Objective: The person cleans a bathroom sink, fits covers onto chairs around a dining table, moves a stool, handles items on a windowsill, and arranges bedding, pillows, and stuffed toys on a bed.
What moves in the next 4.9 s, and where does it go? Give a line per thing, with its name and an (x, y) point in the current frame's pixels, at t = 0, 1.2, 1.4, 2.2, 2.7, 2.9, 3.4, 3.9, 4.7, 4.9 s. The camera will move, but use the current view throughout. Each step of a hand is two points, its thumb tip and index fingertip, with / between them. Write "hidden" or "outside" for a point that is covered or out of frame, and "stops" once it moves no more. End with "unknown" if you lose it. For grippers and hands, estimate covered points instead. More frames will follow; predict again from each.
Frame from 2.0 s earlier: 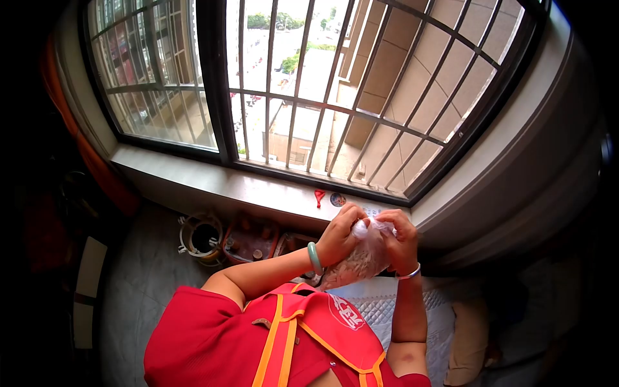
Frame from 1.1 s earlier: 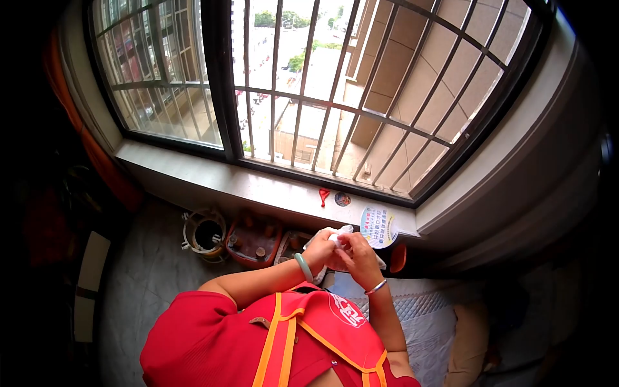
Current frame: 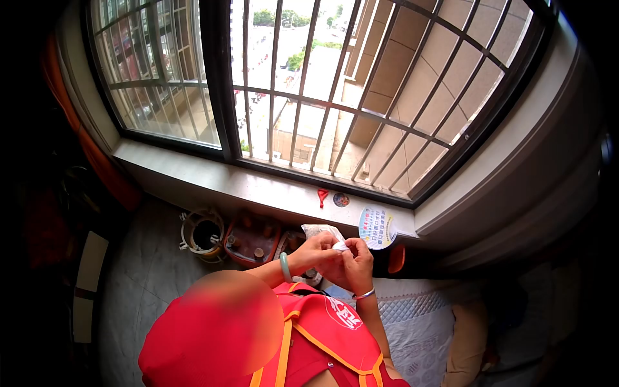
small clear plastic bag of food: (326, 238) (322, 246) (323, 246) (318, 265) (323, 257) (315, 255) (314, 258) (315, 270) (293, 245) (284, 234)
left hand: (338, 253)/(340, 250) (334, 247)/(341, 236) (334, 249)/(341, 238) (327, 242)/(323, 232) (331, 252)/(333, 237) (330, 248)/(332, 236) (322, 257)/(332, 250) (330, 265)/(339, 258) (314, 246)/(319, 247) (301, 232)/(305, 233)
right hand: (347, 250)/(347, 244) (338, 254)/(346, 247) (337, 256)/(343, 251) (336, 254)/(338, 252) (336, 256)/(341, 255) (335, 255)/(339, 254) (334, 255)/(338, 254) (340, 254)/(344, 253) (308, 243)/(315, 236) (303, 222)/(307, 222)

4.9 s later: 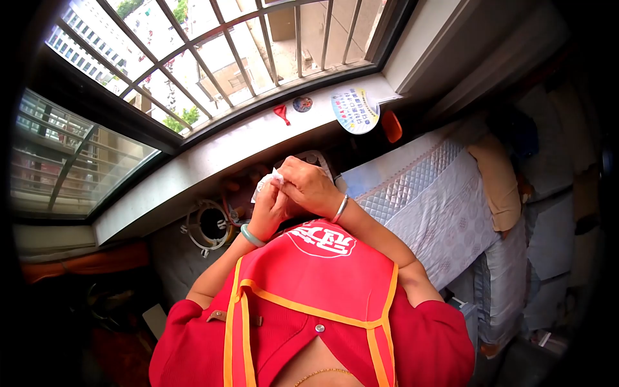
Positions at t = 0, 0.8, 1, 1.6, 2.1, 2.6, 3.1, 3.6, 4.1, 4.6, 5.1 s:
small clear plastic bag of food: (271, 186) (248, 147) (238, 119) (245, 129) stops
left hand: (284, 188)/(290, 184) (229, 133)/(234, 124) (222, 113)/(229, 108) (309, 126)/(314, 115) (389, 134)/(397, 124) (383, 133)/(387, 123) (356, 156)/(356, 150) (368, 161)/(372, 159) (370, 197)/(366, 195) (365, 181)/(364, 179) (357, 175)/(354, 173)
right hand: (278, 182)/(282, 178) (223, 123)/(222, 119) (219, 115)/(219, 97) (304, 134)/(313, 115) (392, 134)/(396, 129) (380, 134)/(382, 129) (365, 143)/(364, 145) (380, 177)/(380, 177) (382, 188)/(388, 192) (378, 177)/(383, 179) (373, 168)/(378, 171)

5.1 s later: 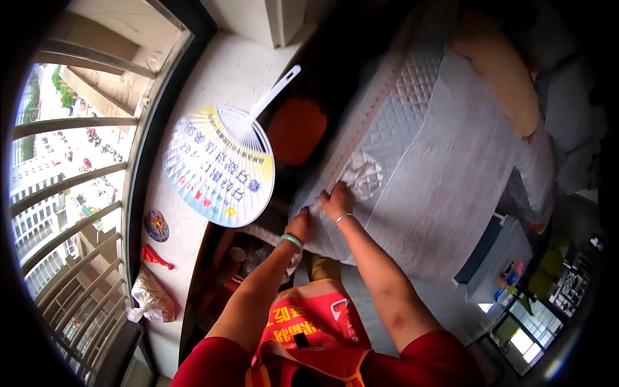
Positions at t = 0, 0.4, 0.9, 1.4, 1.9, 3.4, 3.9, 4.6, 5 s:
pale quilted sofa cover: (426, 160) (422, 156) (410, 166) (414, 166) (456, 150) stops
left hand: (312, 216)/(306, 212) (336, 195)/(325, 189) (333, 188)/(328, 182) (331, 186)/(323, 179) (346, 222)/(358, 202) (425, 314)/(426, 304) (466, 282)/(465, 271) (521, 223)/(516, 213) (507, 208)/(499, 199)
right hand: (327, 190)/(338, 188) (388, 95)/(397, 94) (390, 87)/(397, 77) (391, 102)/(395, 87) (397, 196)/(405, 180) (457, 325)/(458, 317) (496, 296)/(495, 290) (527, 210)/(523, 205) (542, 184)/(539, 181)

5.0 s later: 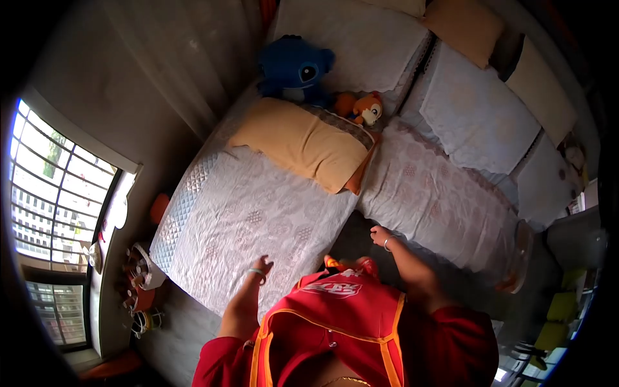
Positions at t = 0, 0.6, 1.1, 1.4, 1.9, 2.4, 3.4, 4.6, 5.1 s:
pillow with tan towel cover: (305, 142) (305, 142) (308, 139) (313, 127) (319, 136) (312, 135) (306, 137) (371, 158) (448, 179)
left hand: (275, 262)/(267, 254) (326, 199)/(324, 197) (340, 178)/(336, 177) (339, 167)/(337, 163) (363, 172)/(362, 165) (360, 182)/(360, 171) (261, 112)/(253, 110) (324, 134)/(312, 145) (417, 179)/(413, 163)
right hand: (369, 235)/(369, 232) (377, 168)/(376, 166) (367, 141)/(370, 138) (372, 120)/(374, 121) (376, 124)/(376, 123) (353, 154)/(354, 151) (360, 145)/(363, 155) (428, 166)/(428, 173) (474, 190)/(482, 187)

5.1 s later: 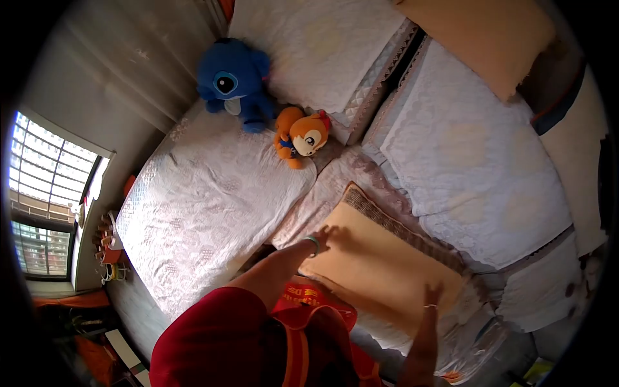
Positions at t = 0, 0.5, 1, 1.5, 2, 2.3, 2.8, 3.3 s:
pillow with tan towel cover: (382, 261) (355, 247) stops
orange squirrel plush toy: (301, 135) (301, 135) (296, 130) (291, 143) (376, 224) (397, 252) (384, 249) (290, 178)
left hand: (328, 249)/(335, 226) (325, 251)/(337, 232) (290, 138)/(286, 121) (283, 167)/(282, 153) (354, 258)/(359, 235) (366, 287)/(381, 269) (321, 213)/(328, 186) (212, 79)/(202, 64)
right hand: (423, 283)/(441, 280) (396, 271)/(406, 265) (314, 127)/(331, 119) (299, 149)/(326, 132) (388, 249)/(423, 234) (393, 274)/(415, 262) (395, 237)/(408, 221) (235, 58)/(239, 43)

